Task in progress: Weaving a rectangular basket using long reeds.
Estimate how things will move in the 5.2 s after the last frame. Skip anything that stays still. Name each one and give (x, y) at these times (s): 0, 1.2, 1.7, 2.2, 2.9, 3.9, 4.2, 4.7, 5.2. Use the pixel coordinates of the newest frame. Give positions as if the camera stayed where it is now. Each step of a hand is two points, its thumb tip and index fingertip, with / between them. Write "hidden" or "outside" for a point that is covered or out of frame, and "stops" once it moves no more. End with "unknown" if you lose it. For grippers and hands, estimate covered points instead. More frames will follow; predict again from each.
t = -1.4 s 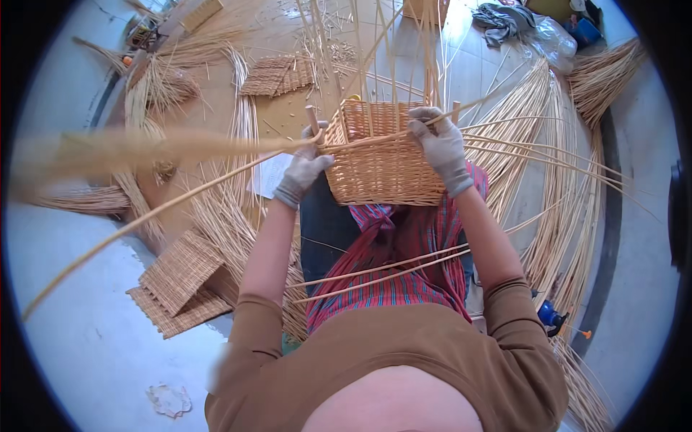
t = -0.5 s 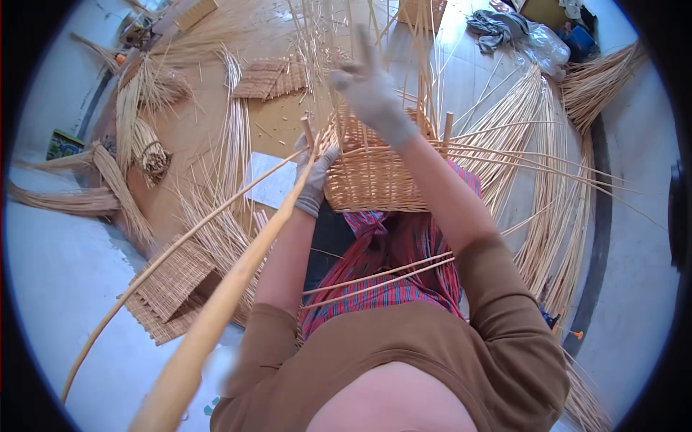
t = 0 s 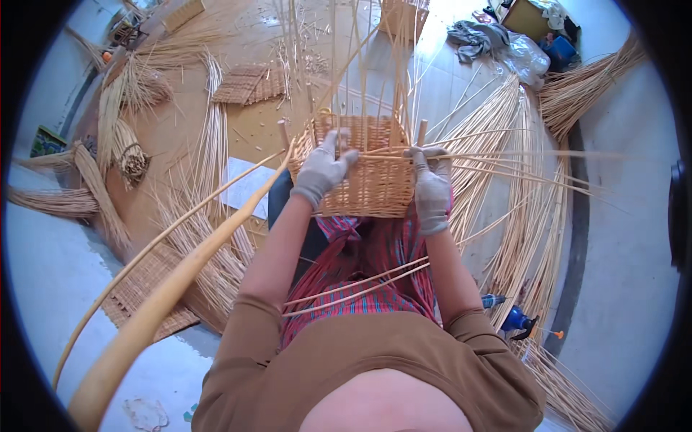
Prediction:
left hand: (347, 147)/(346, 148) (399, 137)/(389, 137) (420, 170)/(413, 125) (400, 149)/(392, 125) (322, 173)/(311, 159) (301, 171)/(290, 151) (296, 174)/(286, 159) (319, 174)/(307, 152) (334, 151)/(332, 158)
right hand: (416, 152)/(423, 152) (415, 70)/(418, 54) (477, 127)/(477, 120) (424, 128)/(417, 114) (412, 135)/(425, 128) (258, 80)/(282, 51) (270, 92)/(260, 106) (368, 147)/(346, 162) (376, 123)/(382, 101)

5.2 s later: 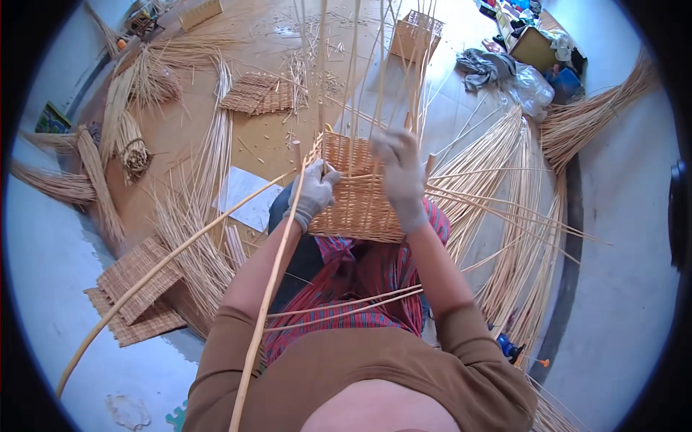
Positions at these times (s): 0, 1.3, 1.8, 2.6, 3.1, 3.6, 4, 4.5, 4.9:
left hand: (335, 173)/(332, 180) (329, 161)/(320, 151) (381, 165)/(370, 176) (284, 192)/(280, 173) (291, 186)/(296, 179) (297, 159)/(289, 140) (290, 168)/(297, 164) (324, 184)/(304, 168) (321, 174)/(308, 176)
right hand: (378, 150)/(387, 129) (452, 177)/(459, 174) (433, 134)/(438, 115) (258, 257)/(244, 241) (256, 236)/(271, 235) (282, 290)/(290, 280) (386, 172)/(380, 161) (375, 200)/(367, 196) (331, 104)/(347, 61)

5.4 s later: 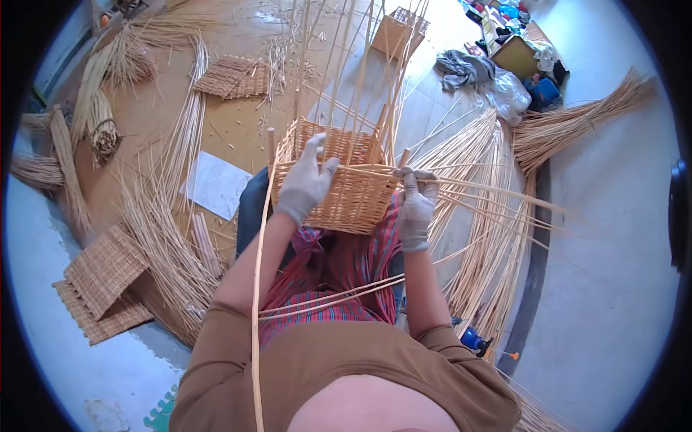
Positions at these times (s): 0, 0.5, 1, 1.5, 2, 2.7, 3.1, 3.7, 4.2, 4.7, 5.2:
left hand: (326, 164)/(323, 160) (336, 153)/(327, 164) (333, 155)/(326, 170) (354, 143)/(327, 125) (380, 157)/(368, 162) (398, 187)/(404, 147) (394, 186)/(399, 151) (404, 122)/(395, 105) (282, 171)/(268, 154) (284, 172)/(275, 155) (307, 158)/(300, 165)
right hand: (409, 171)/(415, 170) (372, 132)/(383, 101) (343, 127)/(385, 98) (409, 179)/(401, 178) (423, 118)/(435, 100) (435, 171)/(446, 179) (398, 199)/(387, 194) (384, 159)/(403, 157) (354, 162)/(370, 139) (369, 148)/(377, 141) (367, 148)/(371, 141)

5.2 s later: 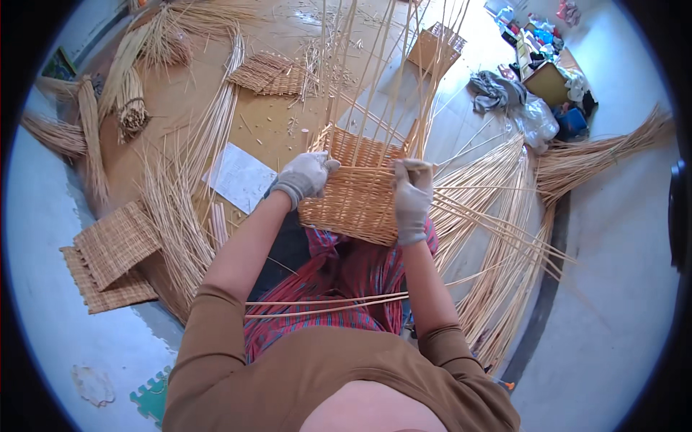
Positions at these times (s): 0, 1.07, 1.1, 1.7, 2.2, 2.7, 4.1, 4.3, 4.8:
rectangular wicker basket: (357, 187) (361, 185) (356, 186) (362, 188) (335, 147) (340, 169) (359, 183) (360, 190) (357, 200)
left hand: (336, 163)/(328, 169) (397, 167)/(382, 171) (395, 168)/(379, 172) (321, 146)/(314, 139) (422, 332)/(453, 259) (287, 192)/(282, 49) (342, 135)/(325, 109) (351, 153)/(331, 126) (357, 168)/(328, 129)
right hand: (397, 161)/(401, 155) (453, 186)/(464, 174) (450, 205)/(455, 196) (359, 231)/(345, 228) (395, 215)/(367, 199) (362, 175)/(349, 168) (356, 209)/(346, 212) (396, 128)/(394, 123) (335, 115)/(342, 115)

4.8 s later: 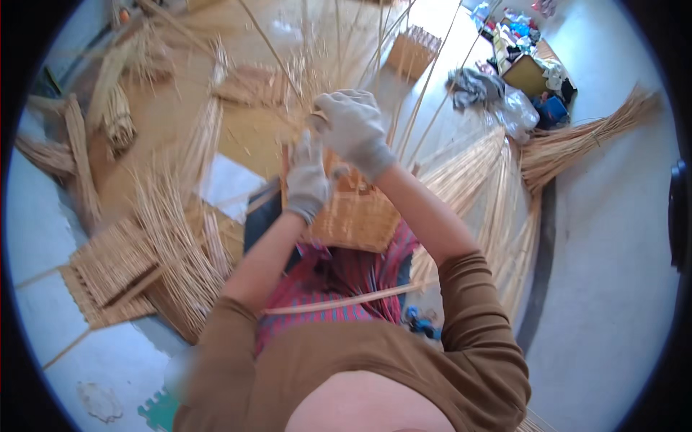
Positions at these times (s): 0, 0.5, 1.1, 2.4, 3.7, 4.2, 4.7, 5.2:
long thin reed: (341, 301) (367, 302) (406, 198) (417, 206) (358, 192) (380, 166) hidden hidden
long thin reed: (341, 306) (341, 306) (341, 306) (341, 306) (341, 306) (341, 306) (371, 266) (405, 222)
left hand: (347, 170)/(318, 134) (350, 244)/(351, 235) (331, 218)/(334, 211) (387, 192)/(379, 200) (399, 202)/(400, 184) (367, 145)/(364, 140) (352, 276)/(352, 257) (341, 212)/(348, 195)
right hand: (326, 119)/(332, 119) (366, 301)/(368, 294) (422, 221)/(422, 210) (440, 189)/(446, 181) (421, 189)/(419, 175) (379, 192)/(397, 187) (403, 182)/(409, 180) (444, 221)/(442, 218)

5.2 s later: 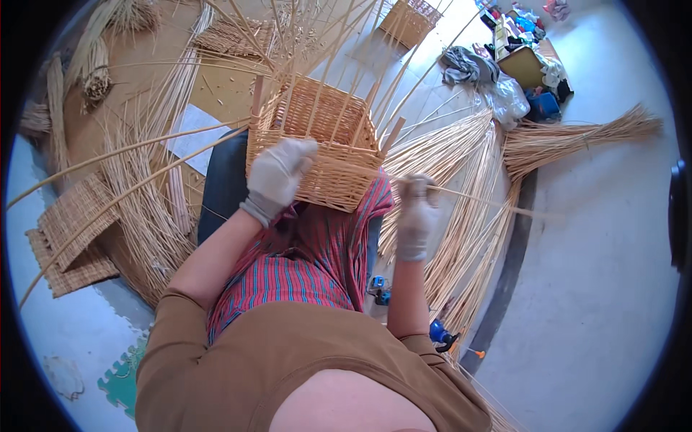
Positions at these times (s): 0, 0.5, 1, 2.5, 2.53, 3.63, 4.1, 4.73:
long thin reed: (378, 173) (390, 158) (384, 99) hidden hidden hidden hidden hidden
left hand: (307, 163)/(316, 144) (322, 130)/(320, 112) (348, 136)/(338, 150) (341, 257)/(341, 259) (340, 257)/(340, 258) (336, 260)/(338, 260) (344, 269)/(346, 270) (334, 264)/(337, 265)
right hand: (420, 182)/(418, 178) (413, 160)/(414, 158) (381, 68)/(419, 52) (381, 237)/(378, 237) (383, 238)/(379, 238) (375, 217)/(381, 214) (388, 208)/(388, 210) (376, 203)/(373, 206)

